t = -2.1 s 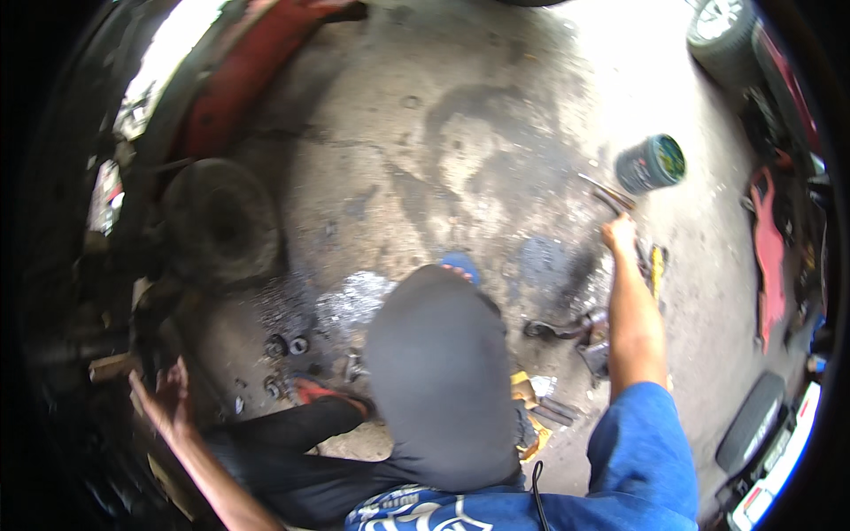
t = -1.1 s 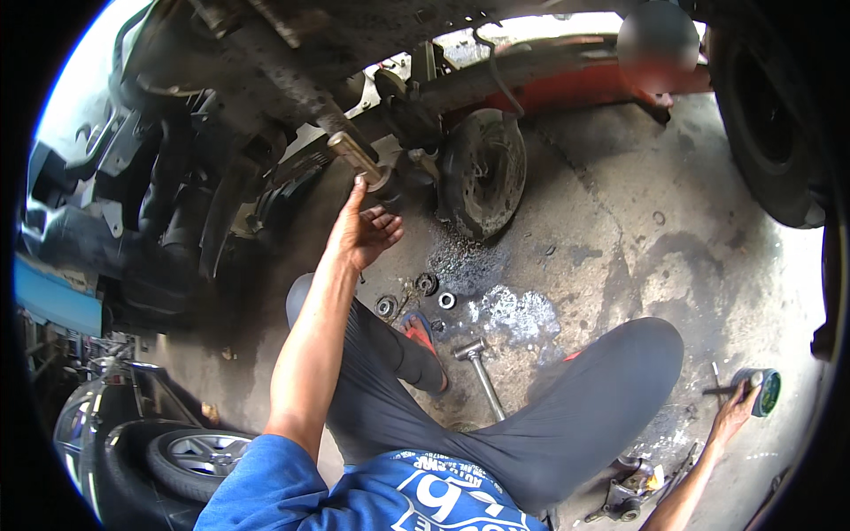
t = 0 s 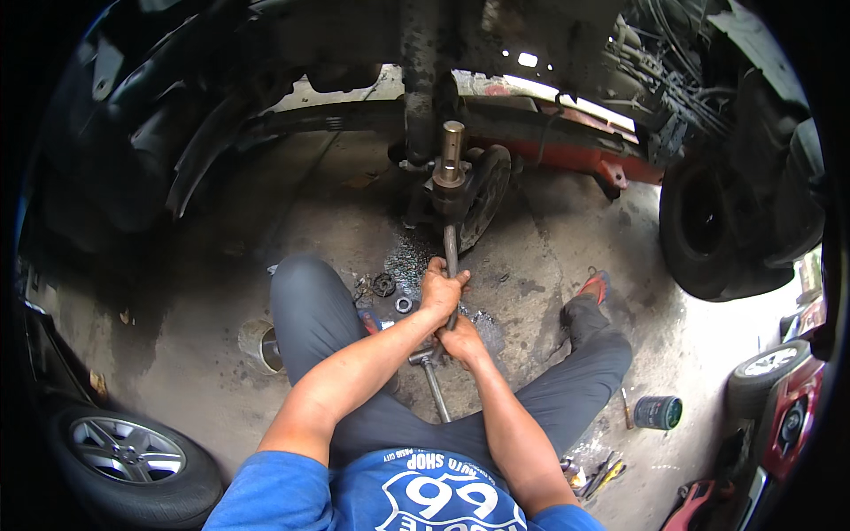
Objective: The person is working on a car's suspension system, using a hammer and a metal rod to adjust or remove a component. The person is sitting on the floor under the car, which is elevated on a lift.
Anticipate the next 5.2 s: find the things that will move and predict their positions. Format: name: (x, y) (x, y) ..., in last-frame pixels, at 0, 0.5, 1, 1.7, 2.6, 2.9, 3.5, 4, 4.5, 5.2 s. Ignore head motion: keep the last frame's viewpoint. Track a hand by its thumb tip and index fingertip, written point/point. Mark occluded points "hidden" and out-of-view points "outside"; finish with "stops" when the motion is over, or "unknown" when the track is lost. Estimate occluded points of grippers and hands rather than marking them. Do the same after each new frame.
long bent steel rod: (452, 269) (436, 265) (436, 267) (433, 266) (361, 164) (362, 158) (371, 154) (380, 154) stops
steel sledge hammer with pipe handle: (434, 385) (434, 385) (426, 374) (443, 364) (683, 18) (503, 127) (491, 134) (575, 52) outside (496, 140)
left hand: (466, 273)/(452, 266) (461, 236)/(448, 256) (454, 217)/(451, 226) (451, 222)/(447, 237) (377, 144)/(376, 173) (373, 144)/(375, 163) (380, 136)/(383, 160) (388, 141)/(392, 161) stops
right hand: (434, 330)/(433, 322) (423, 345)/(441, 330) (420, 376)/(439, 369) (434, 360)/(441, 361) unknown

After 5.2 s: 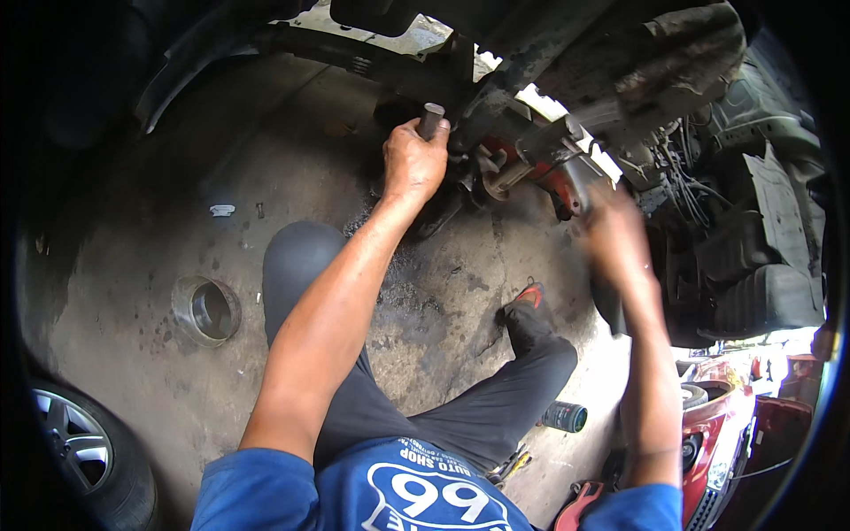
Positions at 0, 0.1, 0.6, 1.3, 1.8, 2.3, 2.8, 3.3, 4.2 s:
steel sledge hammer with pipe handle: (584, 192) (597, 195) (583, 197) (578, 195) (649, 198) (769, 208) (758, 212) (667, 194) (747, 228)
right hand: (616, 191)/(621, 164) (606, 229)/(607, 200) (627, 202)/(629, 163) (581, 214)/(582, 185) (640, 186)/(647, 161) (791, 142)/(791, 149) (758, 175)/(755, 161) (659, 237)/(670, 198) (772, 155)/(769, 146)

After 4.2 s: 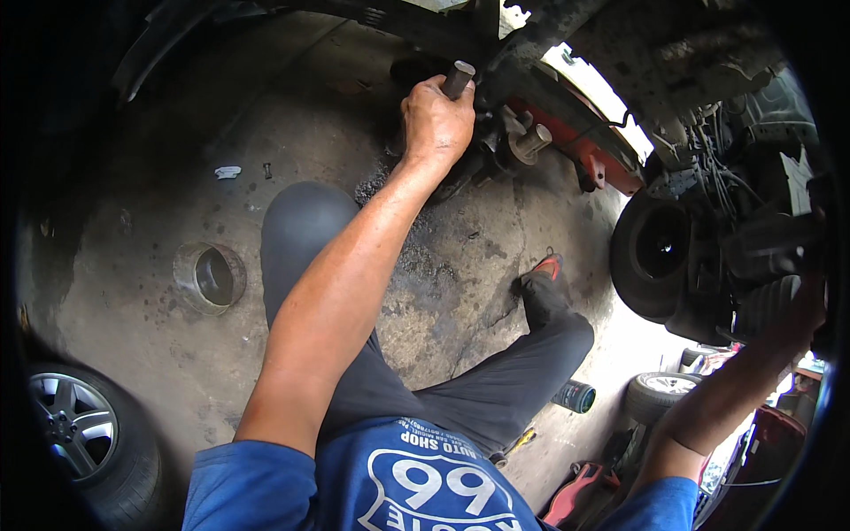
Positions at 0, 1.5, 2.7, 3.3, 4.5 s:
long bent steel rod: (454, 88) (434, 83) (437, 81) (441, 89) (432, 77)
steel sledge hammer with pipe handle: (790, 236) (605, 205) (576, 206) (782, 243) (561, 210)
left hand: (471, 86)/(458, 100) (454, 72)/(438, 88) (458, 76)/(446, 89) (461, 85)/(450, 100) (461, 67)/(442, 90)

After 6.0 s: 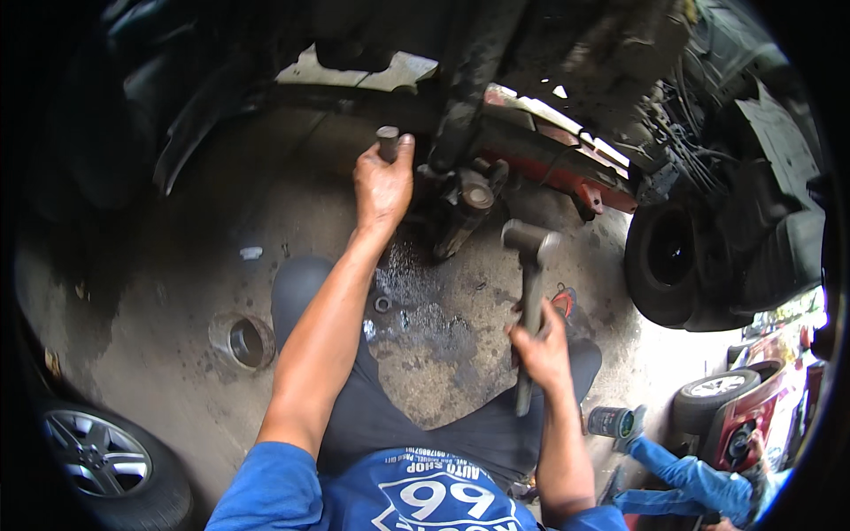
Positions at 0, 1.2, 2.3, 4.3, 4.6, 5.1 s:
long bent steel rod: (386, 151) (435, 310) (490, 239) (395, 81) hidden hidden
steel sledge hammer with pipe handle: (531, 308) (491, 370) (489, 361) (446, 362) (441, 343) (449, 337)
left hand: (408, 136)/(399, 163) (384, 243)/(390, 259) (524, 213)/(512, 231) (408, 44)/(417, 29) (444, 44)/(455, 27) (432, 42)/(442, 24)
right hand: (513, 330)/(519, 314) (495, 347)/(476, 353) (489, 347)/(489, 350) (452, 334)/(449, 339) (442, 326)/(441, 331) (453, 324)/(451, 328)

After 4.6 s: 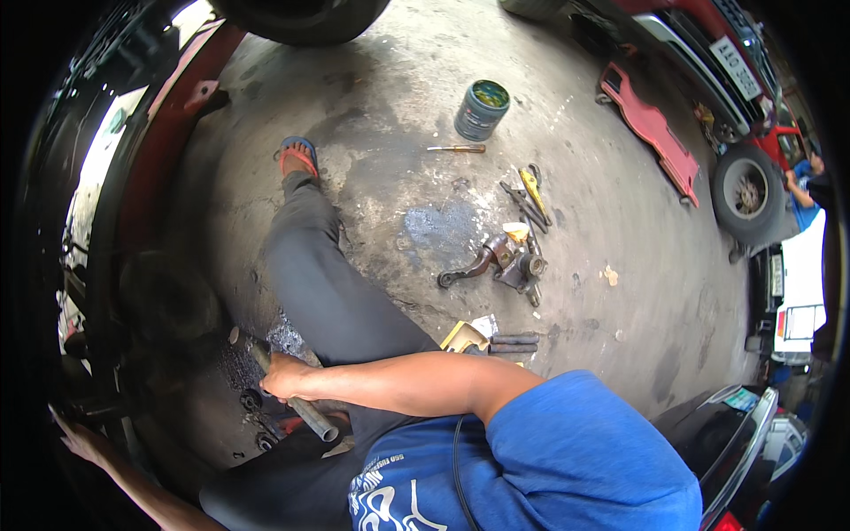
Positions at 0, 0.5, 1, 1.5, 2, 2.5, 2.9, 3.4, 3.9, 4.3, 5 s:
long bent steel rod: hidden hidden hidden (79, 420) (71, 422) (70, 421) (68, 418) hidden (50, 387) stops
steel sledge hammer with pipe handle: (282, 381) (276, 371) (294, 388) (298, 370) (302, 366) (304, 360) (301, 361) (181, 414) hidden hidden hidden
right hand: (262, 385)/(271, 377) (258, 373)/(269, 364) (265, 385)/(277, 384) (280, 378)/(289, 374) (284, 374)/(291, 370) (287, 370)/(294, 362) (284, 369)/(288, 360) (185, 435)/(176, 397) unknown

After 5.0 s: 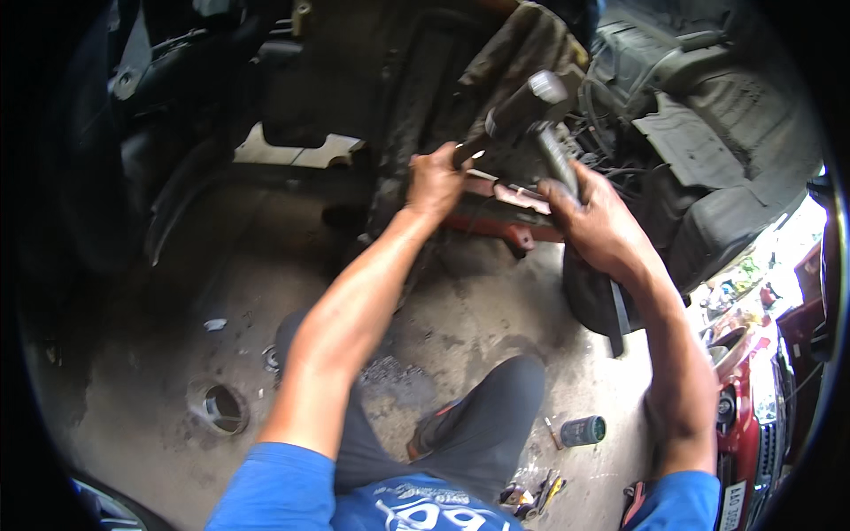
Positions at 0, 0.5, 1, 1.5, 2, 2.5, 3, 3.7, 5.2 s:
long bent steel rod: (454, 162) (423, 153) (427, 169) (434, 176) (429, 169) (448, 183) (434, 185) (451, 188) (456, 202)
steel sledge hammer with pipe handle: (568, 189) (652, 238) (539, 265) (556, 291) (614, 320) (626, 372) (626, 380) (604, 253) (585, 199)
left hand: (472, 161)/(460, 167) (454, 116)/(443, 142) (456, 147)/(447, 171) (467, 161)/(452, 169) (459, 158)/(439, 182) (477, 186)/(460, 193) (442, 190)/(449, 192) (457, 193)/(461, 194) (458, 208)/(461, 209)
right hand: (554, 186)/(560, 175) (636, 231)/(630, 238) (528, 262)/(528, 266) (538, 284)/(549, 292) (598, 321)/(608, 329) (607, 357)/(614, 380) (607, 365)/(609, 385) (580, 248)/(597, 263) (558, 175)/(563, 213)

